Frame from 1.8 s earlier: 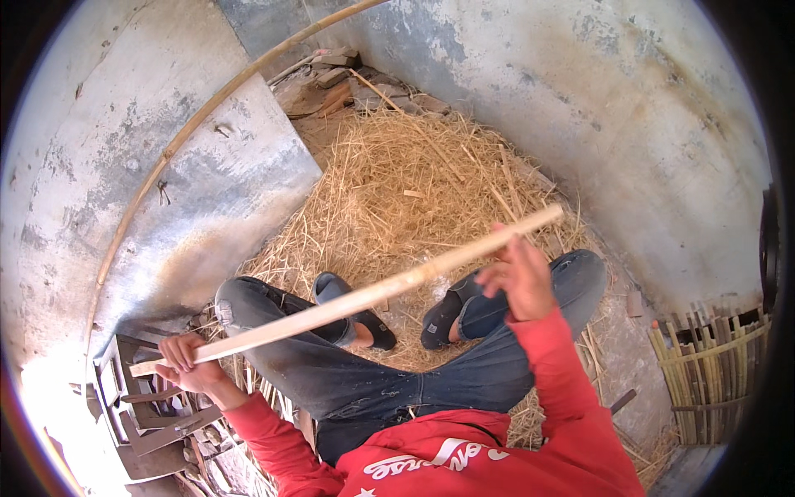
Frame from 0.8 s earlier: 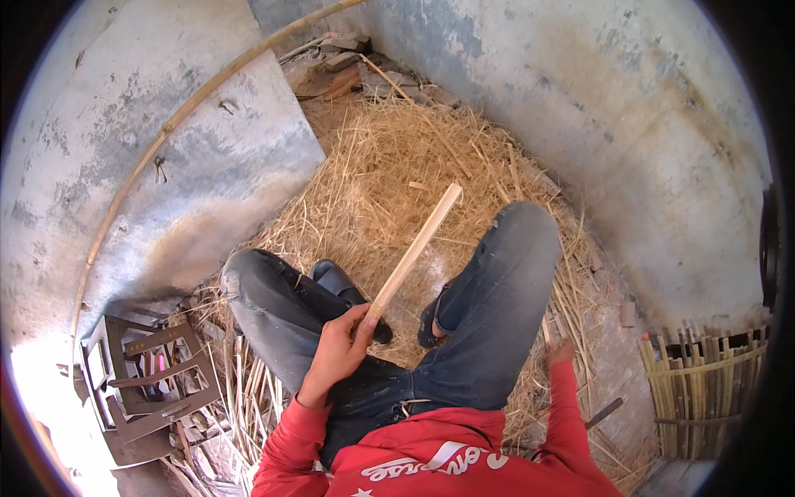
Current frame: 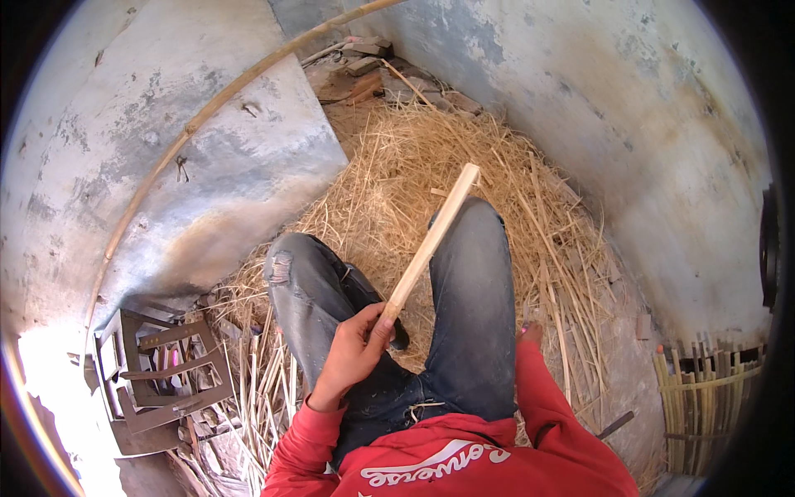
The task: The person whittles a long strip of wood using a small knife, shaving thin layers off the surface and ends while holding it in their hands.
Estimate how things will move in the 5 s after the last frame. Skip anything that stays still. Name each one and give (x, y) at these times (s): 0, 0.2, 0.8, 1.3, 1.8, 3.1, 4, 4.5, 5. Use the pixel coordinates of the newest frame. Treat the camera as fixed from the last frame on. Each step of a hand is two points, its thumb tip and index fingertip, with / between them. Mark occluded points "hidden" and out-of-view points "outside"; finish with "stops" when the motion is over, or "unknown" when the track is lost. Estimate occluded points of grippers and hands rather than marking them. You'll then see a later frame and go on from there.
long pale wood strip: (397, 302) (401, 303) (421, 301) (425, 288) (425, 287) (388, 287) (385, 288) (411, 271) (404, 285)
small pink-handled knife: hidden hidden (571, 113) (442, 185) (475, 236) (466, 191) (501, 151) (434, 197) (401, 200)
left hand: (391, 320)/(396, 312) (396, 319)/(400, 311) (420, 315)/(420, 310) (426, 298)/(429, 298) (429, 289)/(428, 290) (396, 277)/(403, 285) (396, 283)/(403, 297) (416, 282)/(406, 270) (540, 301)/(544, 293)
right hand: (518, 333)/(529, 321) (519, 330)/(528, 322) (591, 125)/(579, 114) (430, 194)/(460, 205) (467, 243)/(489, 250) (463, 193)/(484, 195) (513, 176)/(522, 176) (436, 208)/(451, 200) (424, 211)/(426, 207)

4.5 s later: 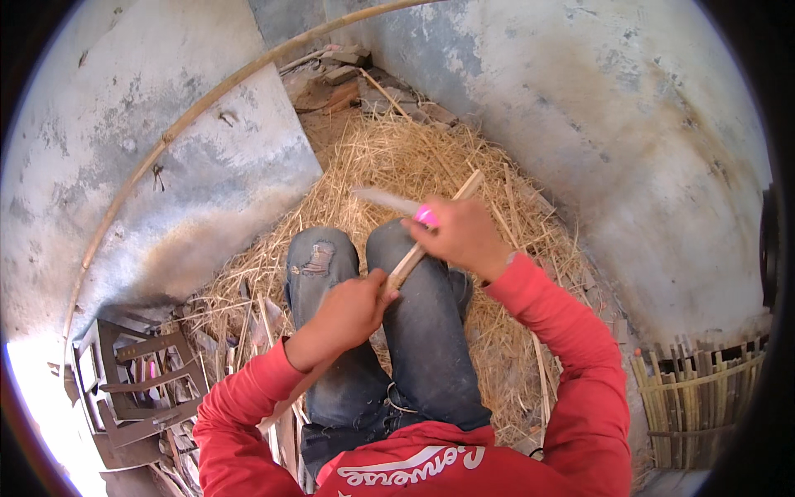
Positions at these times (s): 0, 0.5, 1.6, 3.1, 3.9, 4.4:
small pink-handled knife: (416, 210) (382, 211) (391, 225) (428, 259) (414, 263) (475, 243)
left hand: (396, 294)/(386, 281) (521, 313)/(525, 305) (401, 312)/(399, 273) (404, 307)/(392, 278) (403, 302)/(393, 274) (394, 300)/(395, 282)
right hand: (418, 221)/(433, 213) (405, 223)/(407, 219) (409, 224)/(414, 221) (444, 240)/(451, 250) (425, 255)/(439, 262) (459, 242)/(467, 251)

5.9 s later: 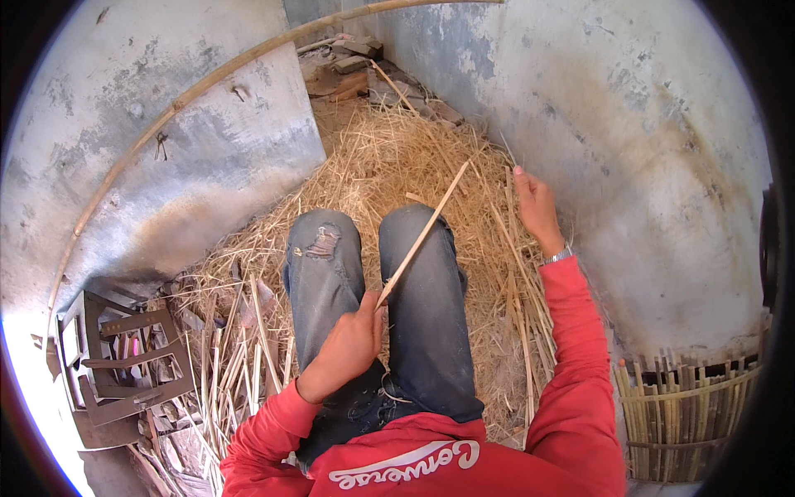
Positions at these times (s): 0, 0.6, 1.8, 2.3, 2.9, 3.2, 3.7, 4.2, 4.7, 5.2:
long pale wood strip: (388, 290) (387, 290) (393, 284) (390, 282) (401, 285) (390, 310) (382, 319) (397, 296) (402, 284) (401, 284)
small pink-handled knife: (517, 168) (472, 173) (453, 197) (412, 251) (452, 205) (447, 212) (450, 212) (468, 216) (487, 208) (457, 221)
left hand: (381, 315)/(375, 304) (385, 311)/(381, 300) (389, 304)/(386, 293) (388, 297)/(385, 290) (394, 307)/(394, 282) (379, 350)/(370, 305) (292, 423)/(288, 418) (351, 353)/(352, 353) (352, 339)/(365, 347) (350, 336)/(367, 346)
right hand: (515, 174)/(518, 186) (475, 182)/(472, 159) (461, 216)/(458, 220) (433, 250)/(428, 249) (460, 216)/(458, 193) (453, 221)/(450, 198) (455, 221)/(453, 198) (473, 224)/(474, 200) (492, 212)/(494, 190) (462, 233)/(461, 209)

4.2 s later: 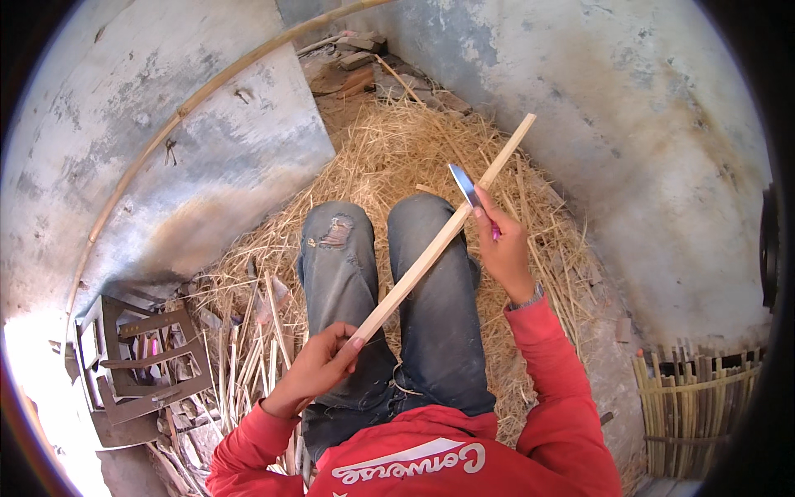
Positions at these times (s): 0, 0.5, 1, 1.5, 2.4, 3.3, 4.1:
long pale wood strip: (406, 285) (411, 272) (410, 272) (405, 273) (402, 273) (412, 274) (411, 261)
small pink-handled knife: (476, 203) (495, 194) (465, 208) (470, 197) (496, 204) (444, 265) (457, 271)
left hand: (360, 342)/(361, 342) (361, 328)/(374, 335) (359, 324)/(376, 335) (359, 323)/(376, 333) (351, 328)/(371, 337) (357, 328)/(377, 337) (363, 319)/(368, 315)
right hand: (481, 210)/(481, 186) (500, 198)/(501, 175) (470, 219)/(468, 195) (477, 214)/(473, 190) (495, 213)/(482, 200) (447, 268)/(459, 277) (441, 289)/(454, 290)

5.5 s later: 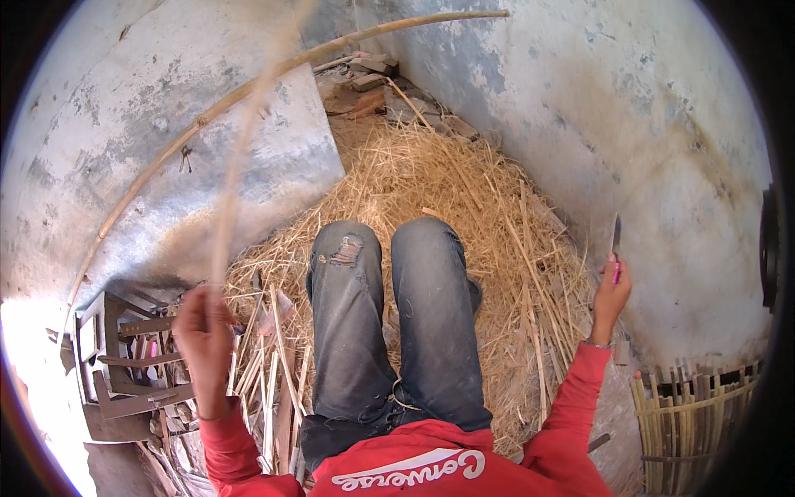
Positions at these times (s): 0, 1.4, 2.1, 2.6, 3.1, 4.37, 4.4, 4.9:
long pale wood strip: (238, 155) (413, 277) (412, 282) (421, 286) (414, 284) (434, 291) stops
small pink-handled knife: (615, 255) (470, 261) (435, 272) (488, 226) (429, 279) (499, 226) (500, 228) (446, 292)
left hand: (214, 298)/(218, 292) (361, 330)/(359, 321) (363, 332)/(363, 324) (372, 340)/(370, 329) (372, 340)/(367, 328) (382, 336)/(390, 335) (381, 336)/(389, 335) (376, 334)/(384, 336)
right hand: (605, 257)/(605, 256) (477, 263)/(472, 242) (446, 283)/(433, 262) (491, 235)/(490, 212) (443, 294)/(432, 270) (502, 239)/(501, 218) (500, 241)/(500, 218) (456, 293)/(445, 268)

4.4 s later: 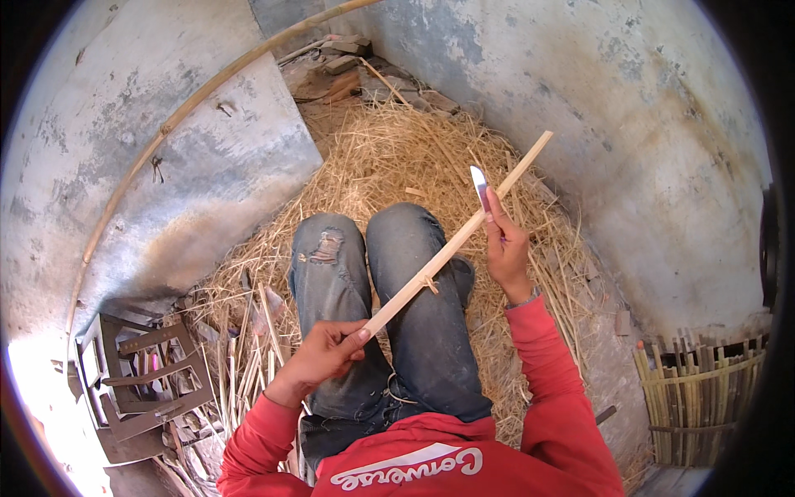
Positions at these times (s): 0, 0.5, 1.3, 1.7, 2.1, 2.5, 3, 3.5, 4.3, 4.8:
long pale wood strip: (422, 280) (418, 283) (409, 269) (67, 272) (217, 276) (334, 249) (326, 256) stops
small pink-handled knife: (487, 206) (433, 279) (407, 335) (472, 213) (370, 197) (369, 198) (369, 200) (372, 200) hidden hidden
left hand: (369, 331)/(378, 328) (363, 329)/(373, 330) (357, 320)/(372, 323) (71, 266)/(78, 259) (220, 262)/(232, 245) (368, 275)/(384, 266) (478, 322)/(485, 308) (266, 278)/(249, 261) (247, 317)/(237, 305) (108, 340)/(77, 301)
right hand: (488, 220)/(487, 196) (444, 280)/(431, 254) (419, 330)/(392, 317) (464, 226)/(459, 234) (373, 202)/(382, 191) (389, 207)/(396, 208) (391, 212)/(388, 202) stops

